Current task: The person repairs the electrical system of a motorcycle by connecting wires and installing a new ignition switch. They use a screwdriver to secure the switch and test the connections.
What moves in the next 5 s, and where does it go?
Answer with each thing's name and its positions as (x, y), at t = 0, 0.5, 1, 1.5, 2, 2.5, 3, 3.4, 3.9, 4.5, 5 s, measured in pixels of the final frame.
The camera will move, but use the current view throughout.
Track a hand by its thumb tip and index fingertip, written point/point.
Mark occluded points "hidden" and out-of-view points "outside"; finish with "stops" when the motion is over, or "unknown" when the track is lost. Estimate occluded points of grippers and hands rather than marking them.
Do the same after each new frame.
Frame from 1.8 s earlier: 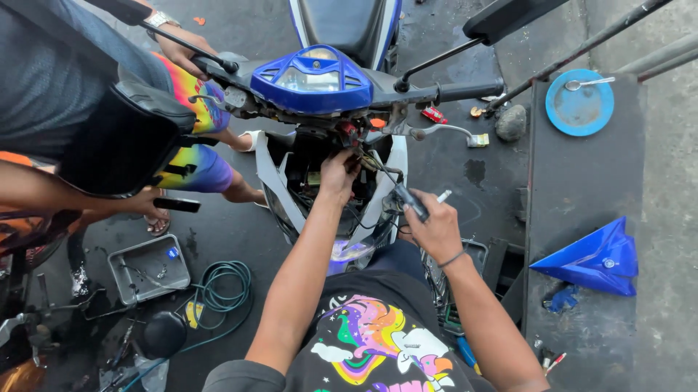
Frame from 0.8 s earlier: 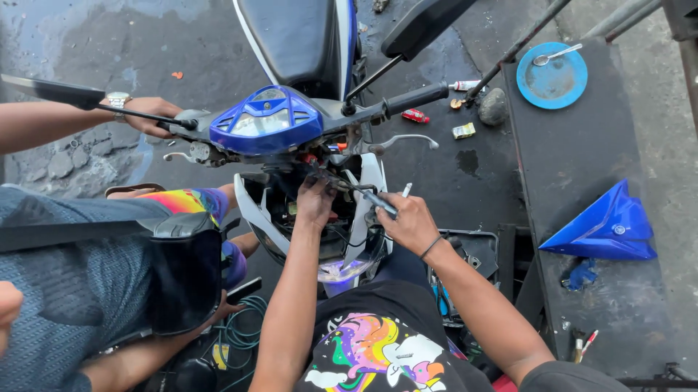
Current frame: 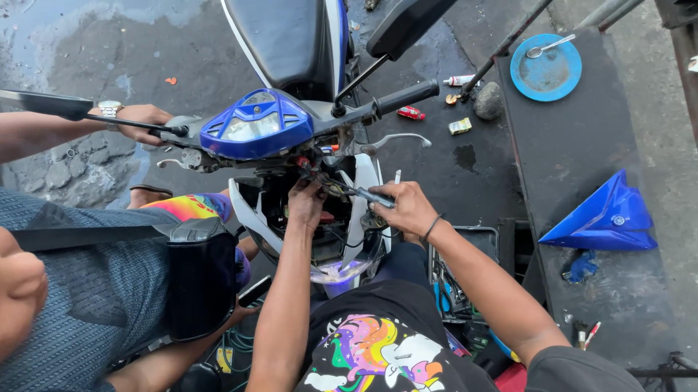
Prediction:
left hand: (322, 177)/(315, 173) (320, 178)/(315, 173) (320, 177)/(317, 170) (321, 178)/(318, 170) (319, 180)/(318, 171) (319, 180)/(318, 172) (319, 178)/(315, 170) (320, 177)/(311, 167) (318, 177)/(316, 170) (313, 184)/(315, 177) (311, 185)/(311, 177)
right hand: (375, 204)/(370, 190) (367, 204)/(364, 189) (364, 204)/(361, 188) (373, 182)/(369, 186) (371, 184)/(369, 189) (372, 185)/(369, 188) (373, 185)/(370, 188) (370, 193)/(370, 191) (391, 201)/(390, 200) (382, 192)/(379, 191) (375, 189)/(372, 192)

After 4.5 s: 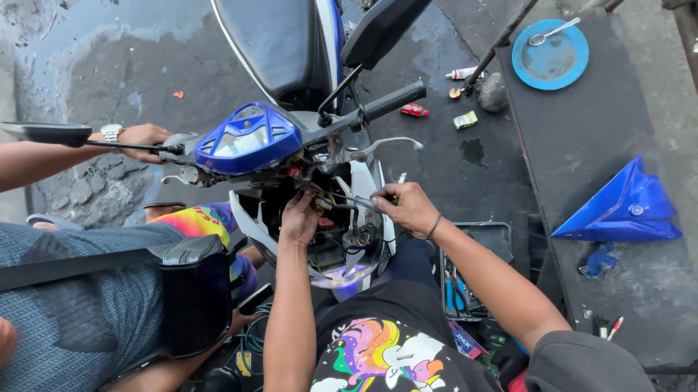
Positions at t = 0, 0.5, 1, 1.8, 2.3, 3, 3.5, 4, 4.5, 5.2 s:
left hand: (311, 192)/(313, 185) (309, 193)/(310, 185) (310, 193)/(310, 184) (311, 189)/(311, 184) (377, 241)/(365, 226) (377, 237)/(363, 225) (383, 241)/(371, 213) (304, 340)/(297, 349) (315, 299)/(312, 298) (361, 304)/(359, 299)
right hand: (375, 198)/(373, 197) (368, 195)/(365, 198) (364, 191)/(362, 197) (362, 187)/(363, 194) (362, 188)/(364, 196) (362, 182)/(363, 193) (365, 174)/(361, 190) (371, 173)/(361, 197) stops

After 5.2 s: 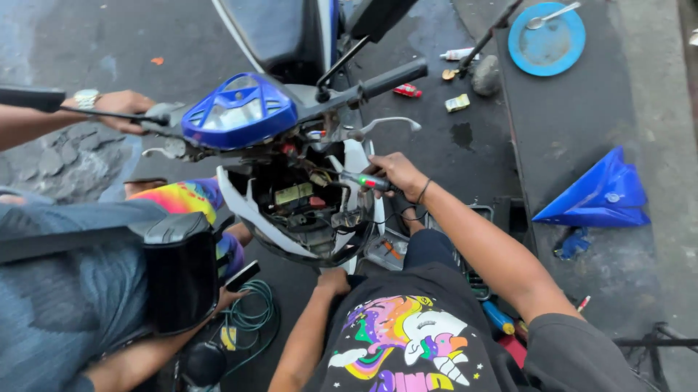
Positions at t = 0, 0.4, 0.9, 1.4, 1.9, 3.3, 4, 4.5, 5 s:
left hand: (350, 287)/(348, 281) (339, 286)/(335, 288) (282, 304)/(281, 306) (293, 167)/(298, 166) (301, 173)/(302, 175) (365, 229)/(367, 219) stops
right hand: (368, 157)/(364, 175) (367, 160)/(360, 179) (372, 183)/(371, 169) (369, 185)/(370, 175) (374, 162)/(371, 176) (368, 163)/(367, 176) (366, 164)/(366, 179) (365, 164)/(367, 179) (365, 173)/(365, 181)

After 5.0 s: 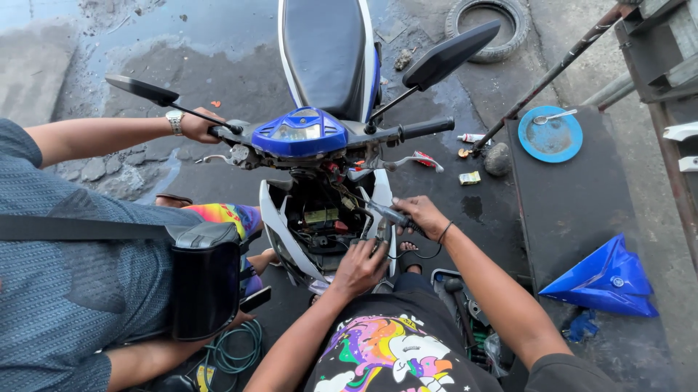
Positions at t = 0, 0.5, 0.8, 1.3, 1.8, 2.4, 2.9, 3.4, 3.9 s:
left hand: (385, 258)/(384, 243) (323, 213)/(334, 193) (328, 209)/(338, 193) (325, 207)/(334, 189) (331, 219)/(339, 197) (332, 219)/(335, 203) (381, 255)/(375, 239) (389, 262)/(387, 230) (367, 292)/(353, 286)
right hand: (391, 201)/(389, 210) (381, 221)/(379, 217) (382, 219)/(380, 216) (383, 218)/(382, 214) (383, 215)/(381, 212) (386, 215)/(384, 212) (388, 215)/(386, 213) (389, 205)/(385, 214) (392, 202)/(387, 212)

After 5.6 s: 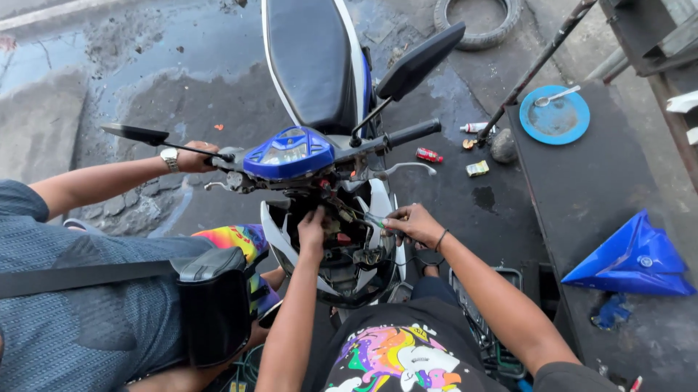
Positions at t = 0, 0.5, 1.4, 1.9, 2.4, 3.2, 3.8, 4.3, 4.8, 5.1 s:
grey circuit tester probe with indicator lights: (380, 222) (378, 224) (383, 226) (379, 225) (402, 233) (450, 253) (454, 246) (460, 261) (461, 274) (496, 305)
left hand: (325, 209)/(328, 209) (326, 214)/(328, 212) (329, 208)/(321, 198) (328, 208)/(319, 200) (318, 205)/(321, 206) (309, 233)/(298, 247) (298, 231)/(297, 246) (368, 304)/(358, 304) (353, 295)/(345, 285) (377, 326)/(373, 326)
right hand: (384, 220)/(385, 219) (383, 226)/(383, 220) (385, 218)/(382, 228) (385, 227)/(383, 222) (410, 238)/(406, 230) (447, 256)/(443, 255) (452, 251)/(448, 248) (456, 263)/(450, 266) (454, 275)/(453, 282) (489, 307)/(485, 316)

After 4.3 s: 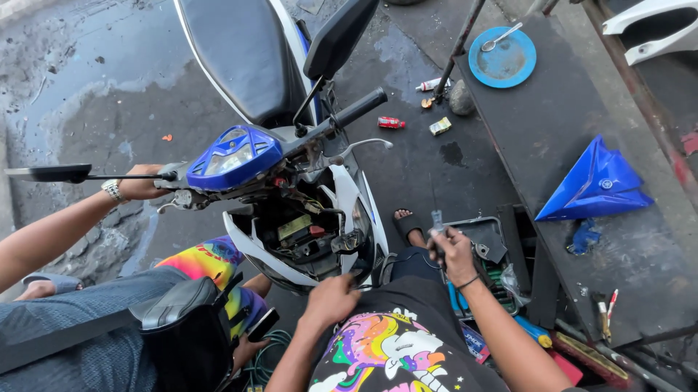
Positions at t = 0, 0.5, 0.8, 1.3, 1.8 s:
grey circuit tester probe with indicator lights: (438, 228) (442, 240) (482, 259) (473, 344) (435, 353)
left hand: (357, 292)/(348, 294) (341, 286)/(331, 278) (374, 305)/(370, 306) (366, 309)/(366, 309) (320, 317)/(319, 316)
right hand: (434, 231)/(429, 234) (435, 243)/(436, 249) (475, 263)/(474, 272) (465, 342)/(462, 349) (426, 348)/(430, 354)

